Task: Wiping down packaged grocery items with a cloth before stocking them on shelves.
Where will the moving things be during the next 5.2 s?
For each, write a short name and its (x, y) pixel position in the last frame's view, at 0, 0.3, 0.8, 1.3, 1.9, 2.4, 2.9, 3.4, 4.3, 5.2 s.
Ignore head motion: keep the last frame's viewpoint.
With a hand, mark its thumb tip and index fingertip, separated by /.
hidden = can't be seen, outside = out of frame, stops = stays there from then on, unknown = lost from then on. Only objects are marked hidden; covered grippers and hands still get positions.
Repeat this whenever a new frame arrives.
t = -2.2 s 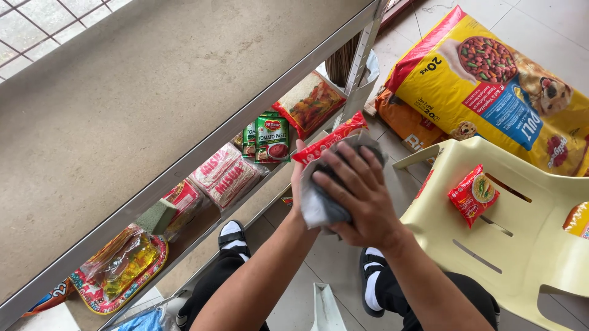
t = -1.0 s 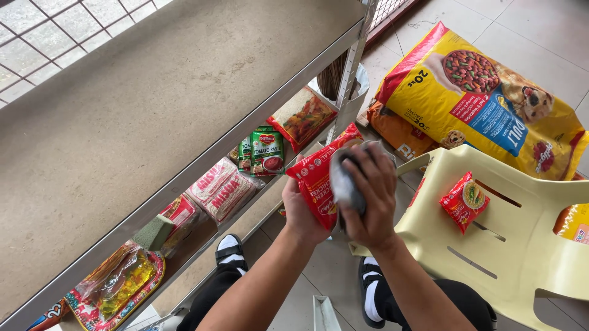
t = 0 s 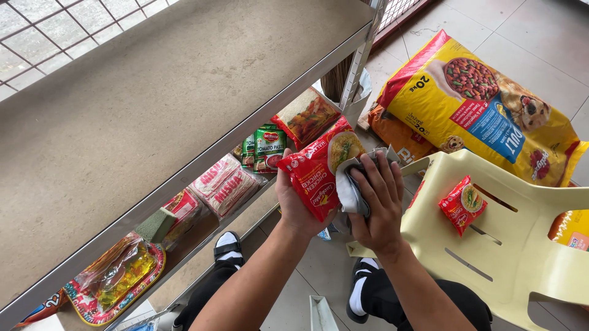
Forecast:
red Lucky Me instant noodle packet: (324, 167) (327, 168) (341, 184) (360, 187) (319, 163) (330, 183) (336, 181) (343, 177) (337, 180) (335, 187)
grey wiping cloth: (357, 187) (341, 207) (348, 184) (381, 171) (357, 213) (347, 181) (360, 169) (374, 165) (361, 187) (375, 178)
left hand: (283, 152)/(332, 143) (285, 151)/(333, 145) (323, 158)/(364, 160) (356, 175)/(364, 150) (283, 145)/(336, 142) (315, 154)/(354, 152) (317, 160)/(349, 152) (318, 162)/(352, 157) (309, 159)/(350, 157) (301, 154)/(355, 143)
right hand: (349, 210)/(348, 175) (338, 225)/(329, 192) (349, 193)/(348, 156) (391, 164)/(377, 150) (357, 206)/(342, 192) (341, 196)/(345, 157) (348, 188)/(355, 149) (354, 185)/(365, 150) (356, 201)/(360, 164) (371, 191)/(380, 152)

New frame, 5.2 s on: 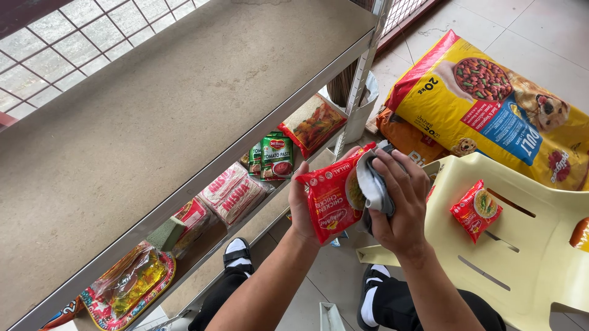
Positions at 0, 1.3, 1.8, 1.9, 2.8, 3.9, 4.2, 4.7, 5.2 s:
red Lucky Me instant noodle packet: (337, 193) (345, 193) (352, 195) (351, 188) (374, 199) (334, 160) (335, 180) (341, 179) (338, 142)
grey wiping cloth: (375, 184) (385, 185) (372, 182) (369, 194) (409, 202) (332, 199) (363, 180) (375, 168) (336, 178)
left hand: (301, 162)/(356, 149) (303, 158)/(356, 144) (325, 163)/(354, 144) (327, 165)/(345, 140) (376, 202)/(354, 174) (308, 161)/(341, 157) (311, 166)/(348, 161) (312, 162)/(353, 152) (300, 153)/(338, 141)
right hand: (371, 197)/(379, 158) (384, 198)/(386, 157) (370, 186)/(371, 154) (371, 198)/(363, 171) (408, 179)/(393, 158) (328, 224)/(323, 188) (352, 195)/(355, 163) (361, 190)/(362, 151) (321, 212)/(340, 171)

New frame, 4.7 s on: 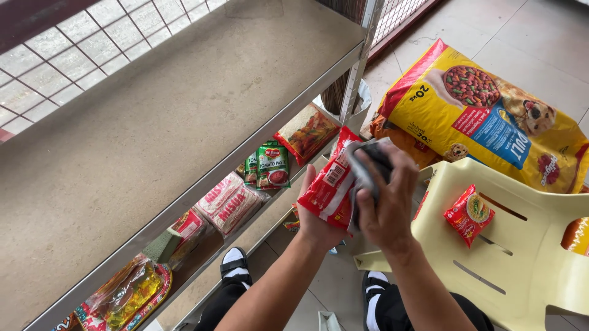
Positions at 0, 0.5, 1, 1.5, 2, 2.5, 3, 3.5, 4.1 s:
red Lucky Me instant noodle packet: (337, 182) (333, 146) (320, 138) (320, 144) (320, 132) (321, 135) (322, 139) (316, 145) (327, 156)
grey wiping cloth: (368, 170) (331, 181) (311, 176) (311, 188) (311, 182) (317, 184) (322, 182) (330, 189) (360, 162)
left hand: (308, 166)/(348, 156) (297, 158)/(333, 146) (281, 160)/(323, 144) (283, 155)/(327, 144) (279, 148)/(327, 136) (279, 148)/(327, 137) (280, 149)/(329, 137) (265, 148)/(318, 134) (277, 149)/(334, 131)
right hand: (355, 192)/(356, 154) (317, 213)/(335, 174) (315, 198)/(310, 160) (318, 207)/(315, 170) (311, 206)/(315, 166) (315, 207)/(324, 155) (316, 208)/(325, 153) (330, 213)/(332, 163) (347, 177)/(352, 140)

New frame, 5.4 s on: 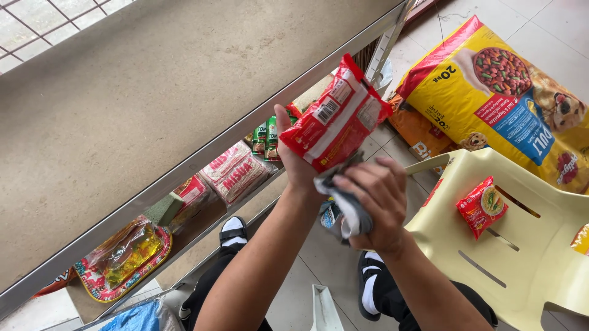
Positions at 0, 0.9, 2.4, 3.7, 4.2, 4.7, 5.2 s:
red Lucky Me instant noodle packet: (336, 116) (362, 125) (361, 163) (366, 132) (375, 119) (360, 145) (354, 159)
grey wiping cloth: (348, 200) (358, 189) (397, 155) (352, 190) (357, 175) (370, 162) (373, 155)
left hand: (272, 112)/(336, 103) (308, 113)/(368, 101) (339, 126)/(388, 131) (325, 123)/(379, 134) (330, 116)/(386, 127) (333, 117)/(390, 118) (334, 119)/(387, 114)
right hand: (350, 207)/(347, 171) (353, 187)/(357, 157) (389, 164)/(387, 117) (357, 209)/(347, 151) (364, 191)/(364, 135) (373, 176)/(374, 130) (375, 172)/(377, 124)

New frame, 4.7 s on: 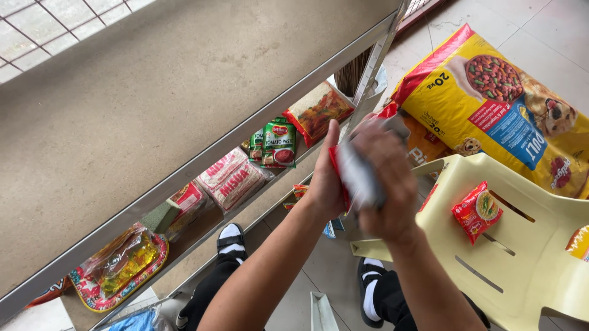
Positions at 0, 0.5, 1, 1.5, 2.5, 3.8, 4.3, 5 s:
red Lucky Me instant noodle packet: (354, 152) (348, 165) (348, 158) (354, 151) (349, 135) (332, 141) (359, 171) (361, 169)
grey wiping cloth: (364, 167) (367, 161) (366, 161) (386, 158) (348, 182) (425, 161) (398, 161) (407, 164)
left hand: (328, 124)/(383, 126) (329, 126)/(380, 122) (314, 122)/(370, 117) (315, 122)/(374, 124) (304, 119)/(359, 121) (267, 118)/(335, 108) (317, 127)/(381, 136) (321, 126)/(384, 133)
right hand: (366, 181)/(367, 137) (368, 177)/(370, 131) (366, 178)/(371, 134) (379, 168)/(382, 125) (354, 194)/(346, 155) (438, 174)/(423, 139) (400, 163)/(398, 126) (417, 162)/(406, 138)

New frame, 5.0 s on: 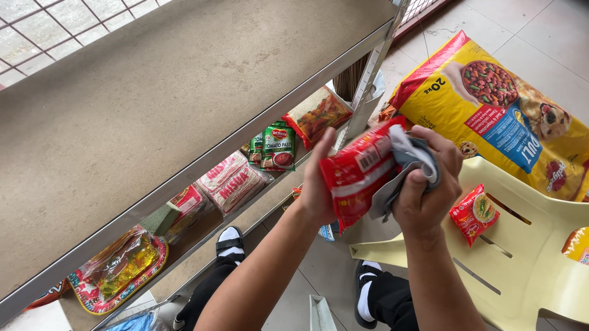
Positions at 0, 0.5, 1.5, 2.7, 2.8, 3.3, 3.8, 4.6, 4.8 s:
red Lucky Me instant noodle packet: (362, 172) (361, 176) (348, 190) (347, 162) (349, 149) (347, 176) (383, 176) (367, 154) (361, 154)
grey wiping cloth: (408, 167) (404, 172) (364, 172) (379, 163) (347, 194) (360, 180) (396, 164) (432, 166) (436, 156)
left hand: (322, 130)/(384, 137) (324, 125)/(385, 127) (333, 128)/(383, 141) (295, 131)/(369, 125) (300, 130)/(370, 131) (336, 135)/(377, 134) (368, 173)/(365, 128) (356, 149)/(353, 139) (350, 144)/(348, 136)
right hand: (418, 165)/(407, 141) (419, 156)/(413, 146) (358, 180)/(360, 143) (369, 185)/(376, 139) (352, 211)/(352, 157) (362, 183)/(359, 141) (412, 144)/(377, 135) (430, 152)/(422, 127) (455, 153)/(438, 130)

